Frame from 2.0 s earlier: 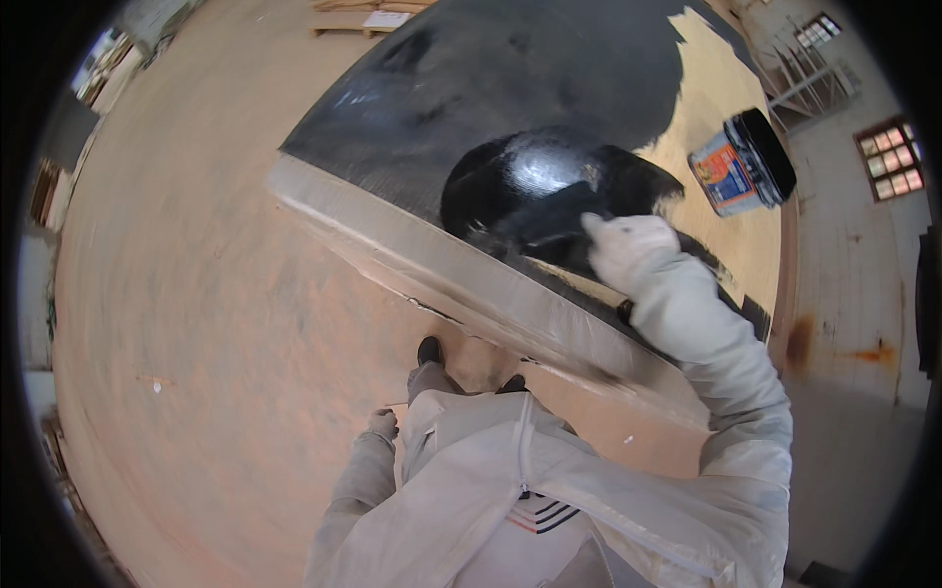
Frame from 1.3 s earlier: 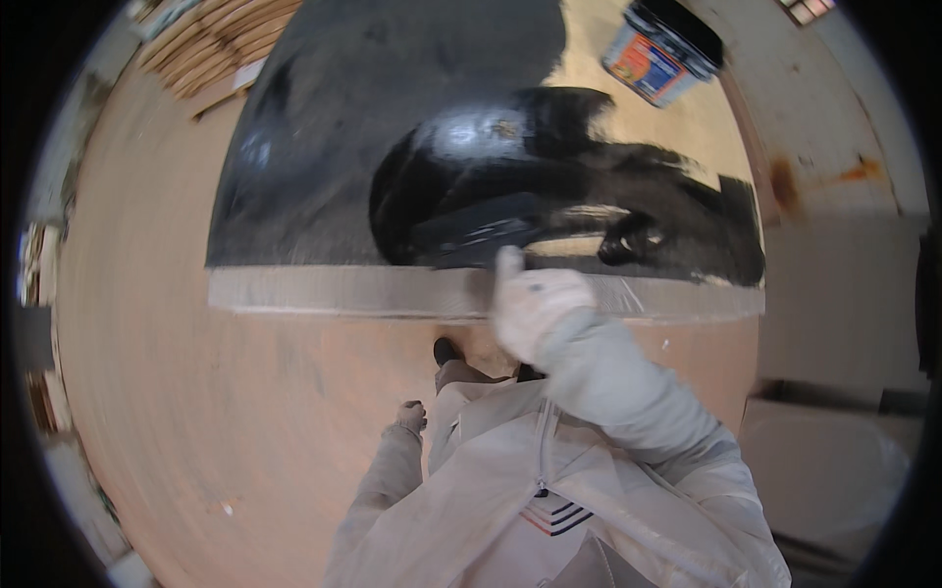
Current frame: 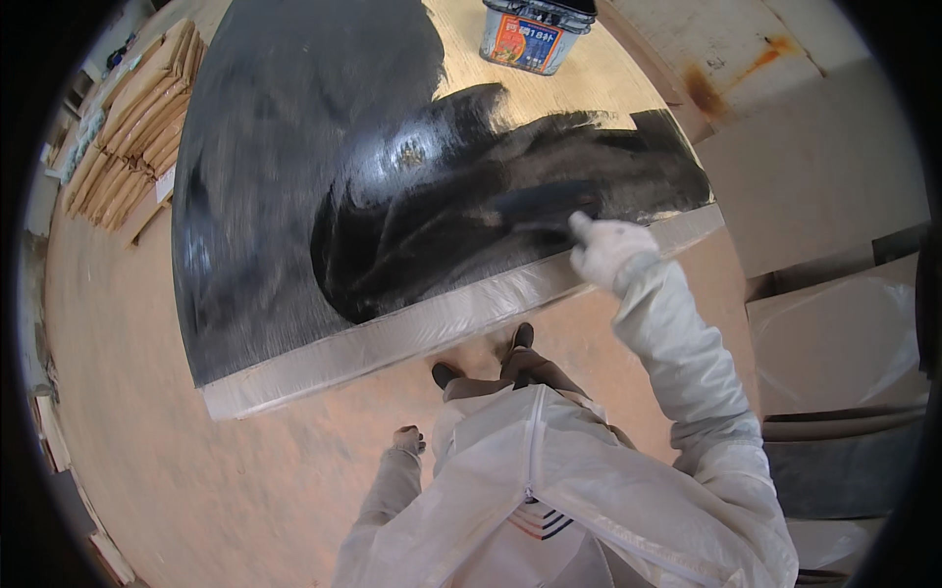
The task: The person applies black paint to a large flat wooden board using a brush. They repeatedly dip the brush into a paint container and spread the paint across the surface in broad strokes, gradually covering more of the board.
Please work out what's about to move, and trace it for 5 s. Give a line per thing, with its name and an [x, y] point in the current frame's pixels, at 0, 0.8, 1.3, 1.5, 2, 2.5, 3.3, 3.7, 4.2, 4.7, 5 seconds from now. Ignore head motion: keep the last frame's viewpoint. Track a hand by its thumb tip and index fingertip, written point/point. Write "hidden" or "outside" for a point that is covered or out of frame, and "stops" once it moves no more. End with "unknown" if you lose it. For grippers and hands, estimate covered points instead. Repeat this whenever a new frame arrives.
wide black paint brush: [545, 209] [512, 199] [548, 121] [515, 123] [448, 136] [433, 150] [447, 102] [566, 129] [626, 131] [637, 124] [645, 118]
left hand: [415, 426]/[417, 423] [414, 422]/[414, 419] [419, 441]/[420, 436] [435, 451]/[436, 447] [404, 414]/[406, 411] [424, 452]/[424, 446] [422, 442]/[422, 436] [415, 419]/[415, 416] [402, 415]/[401, 412] [428, 420]/[426, 415] [445, 419]/[445, 414]
right hand: [588, 251]/[589, 228] [551, 227]/[554, 215] [577, 138]/[568, 130] [555, 137]/[549, 121] [483, 155]/[486, 154] [483, 156]/[470, 139] [506, 105]/[483, 90] [604, 146]/[599, 146] [651, 155]/[644, 153] [663, 149]/[655, 146] [674, 137]/[663, 134]

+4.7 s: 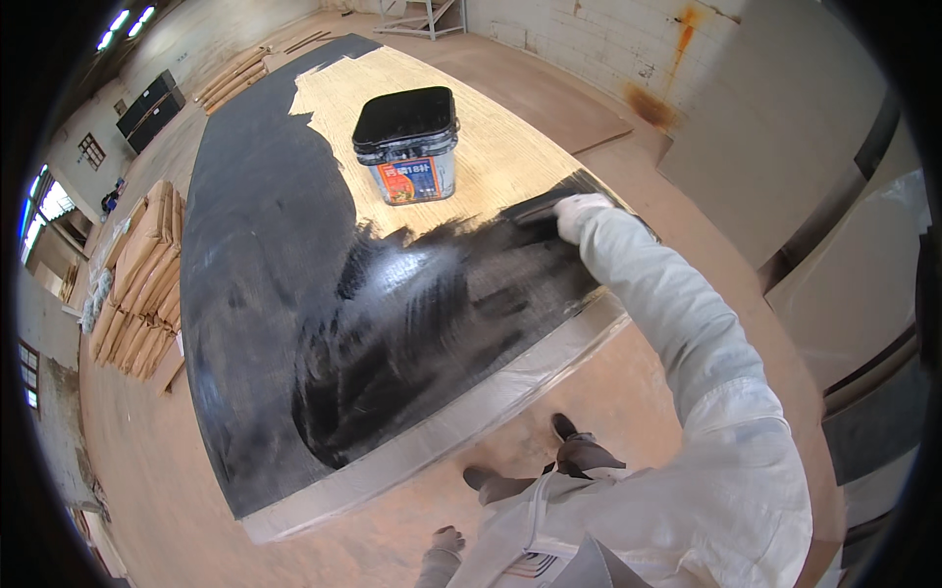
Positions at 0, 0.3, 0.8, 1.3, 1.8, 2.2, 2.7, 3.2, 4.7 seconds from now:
wide black paint brush: [539, 209] [544, 198] [581, 221] [533, 216] [556, 286] [552, 292] [610, 261] [612, 256] [618, 255]
left hand: [453, 525]/[452, 521] [468, 521]/[468, 517] [573, 458]/[571, 460] [617, 411]/[615, 412] [699, 309]/[695, 315] [679, 258]/[677, 264] [666, 249]/[663, 254] [650, 217]/[646, 220] [609, 184]/[609, 189]
right hand: [572, 222]/[567, 219] [581, 202]/[572, 203] [610, 212]/[594, 209] [545, 180]/[532, 186] [529, 248]/[521, 269] [538, 252]/[525, 275] [586, 226]/[575, 245] [583, 224]/[575, 240] [590, 241]/[609, 258]

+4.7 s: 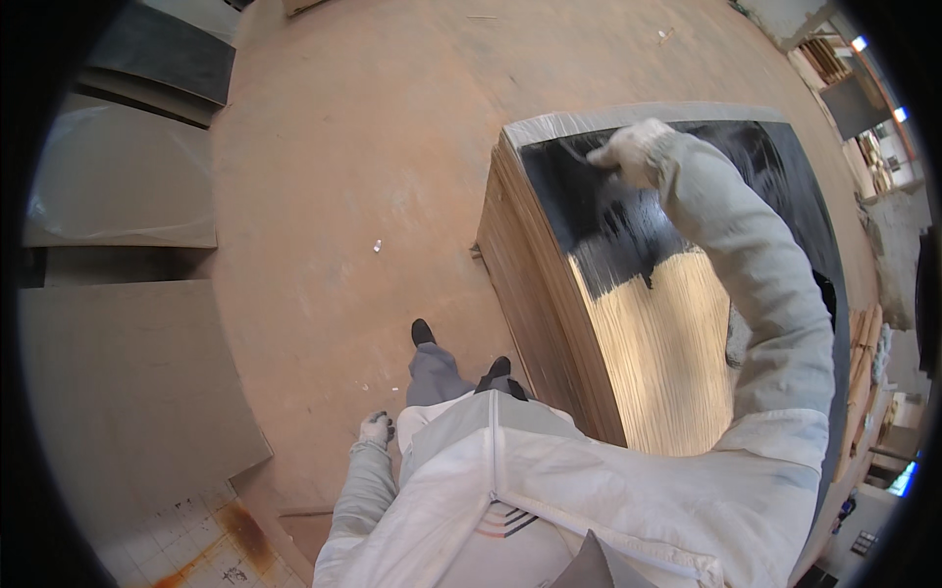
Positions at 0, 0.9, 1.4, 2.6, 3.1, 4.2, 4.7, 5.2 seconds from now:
wide black paint brush: [581, 159] [612, 283] [630, 332] [639, 315] [644, 366] [654, 399] [646, 390] [670, 457]
left hand: [385, 414]/[386, 409] [394, 423]/[396, 419] [387, 433]/[387, 429] [389, 436]/[390, 431] [395, 453]/[398, 449] [392, 441]/[395, 438] [419, 442]/[420, 436] [423, 423]/[423, 413]
right hand: [622, 174]/[596, 159] [674, 266]/[646, 254] [692, 322]/[667, 306] [698, 315]/[676, 290] [697, 359]/[678, 344] [707, 402]/[692, 382] [701, 385]/[682, 366] [709, 463]/[704, 446]

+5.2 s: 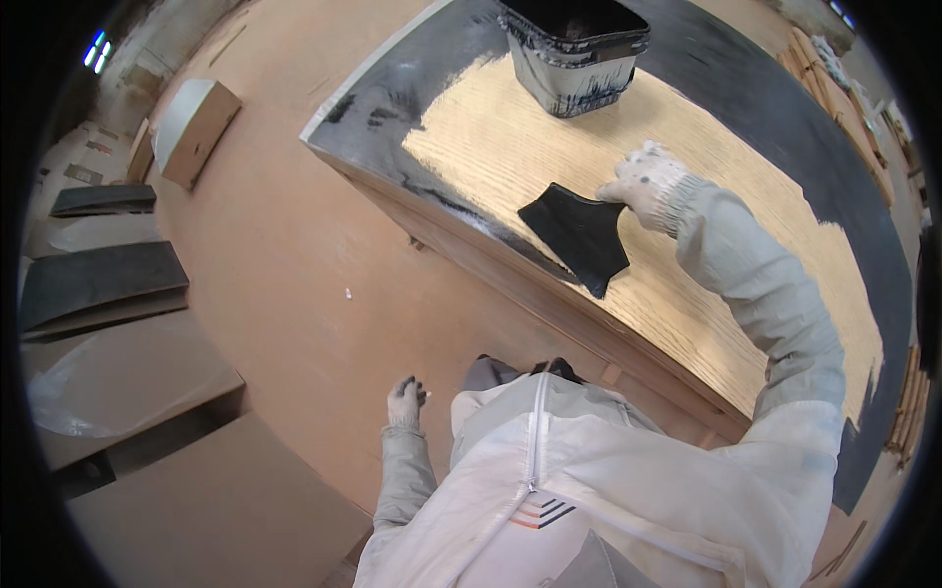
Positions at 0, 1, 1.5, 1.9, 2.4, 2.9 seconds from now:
wide black paint brush: [580, 232] [743, 364] [787, 338] [827, 374] [874, 434] hidden
black paint bucket with label: [574, 53] [566, 47] [592, 50] [721, 128] [829, 244] [850, 290]
left hand: [411, 382]/[412, 376] [529, 38]/[541, 52] [544, 27]/[568, 48] [691, 102]/[692, 114] [833, 231]/[818, 235] [856, 279]/[839, 274]
right hand: [630, 204]/[609, 196] [695, 408]/[719, 397] [737, 395]/[762, 378] [780, 438]/[802, 417] [822, 486]/[848, 477] unknown

